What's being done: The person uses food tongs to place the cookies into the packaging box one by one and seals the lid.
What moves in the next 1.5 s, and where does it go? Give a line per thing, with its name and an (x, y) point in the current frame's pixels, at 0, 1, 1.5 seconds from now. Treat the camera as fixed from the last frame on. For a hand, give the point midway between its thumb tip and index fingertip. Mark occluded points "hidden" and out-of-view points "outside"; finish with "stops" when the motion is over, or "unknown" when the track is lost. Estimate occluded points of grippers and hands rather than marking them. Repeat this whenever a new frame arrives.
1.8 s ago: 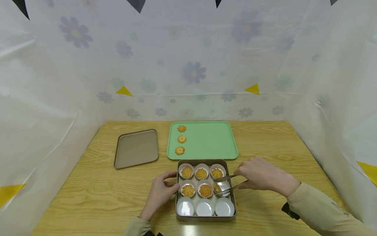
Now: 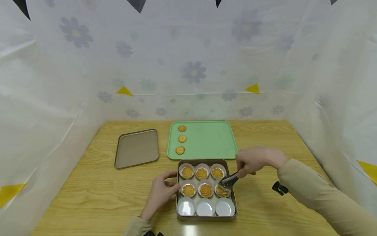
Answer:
metal food tongs: (234, 178) (228, 168) hidden
right hand: (245, 178) (237, 172) unknown

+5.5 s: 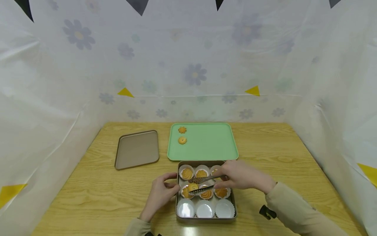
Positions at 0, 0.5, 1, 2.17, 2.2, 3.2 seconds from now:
metal food tongs: (211, 182) (206, 193) (203, 198) (202, 200) (202, 200) hidden
golden ring cookie: (193, 188) (189, 200) (187, 206) (187, 209) stops
right hand: (218, 187) (212, 197) (210, 201) stops

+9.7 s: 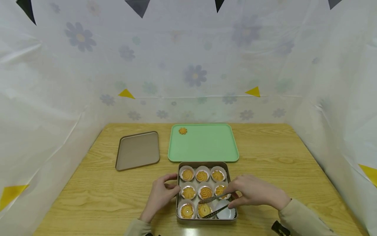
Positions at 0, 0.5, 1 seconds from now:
right hand: (228, 205) (226, 195) unknown

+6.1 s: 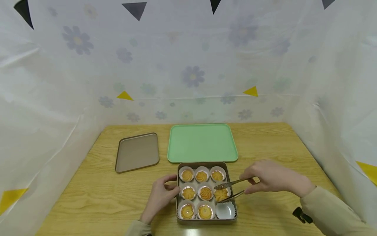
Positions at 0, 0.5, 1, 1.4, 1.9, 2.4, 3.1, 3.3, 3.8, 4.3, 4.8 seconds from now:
metal food tongs: (237, 187) (239, 195) (237, 198) (236, 197) (236, 197) (235, 196) (231, 153) (241, 147) (251, 145) (255, 153) (258, 160)
star-shaped golden cookie: (221, 195) (223, 206) (224, 210) stops
right hand: (244, 189) (245, 199) (245, 202) (244, 202) (244, 201) (239, 198) (236, 157) (243, 151) (253, 150) (260, 155) (262, 162)

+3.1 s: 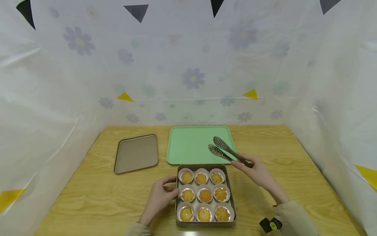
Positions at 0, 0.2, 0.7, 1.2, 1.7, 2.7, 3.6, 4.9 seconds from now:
metal food tongs: (231, 155) (241, 149) (251, 147) (254, 156) (257, 162) stops
left hand: (180, 185) (179, 185) (180, 185) (179, 185) (180, 185) (180, 185) (179, 185) (117, 157)
right hand: (235, 159) (242, 153) (253, 152) (259, 157) (261, 164) (263, 175) (262, 174) (248, 161)

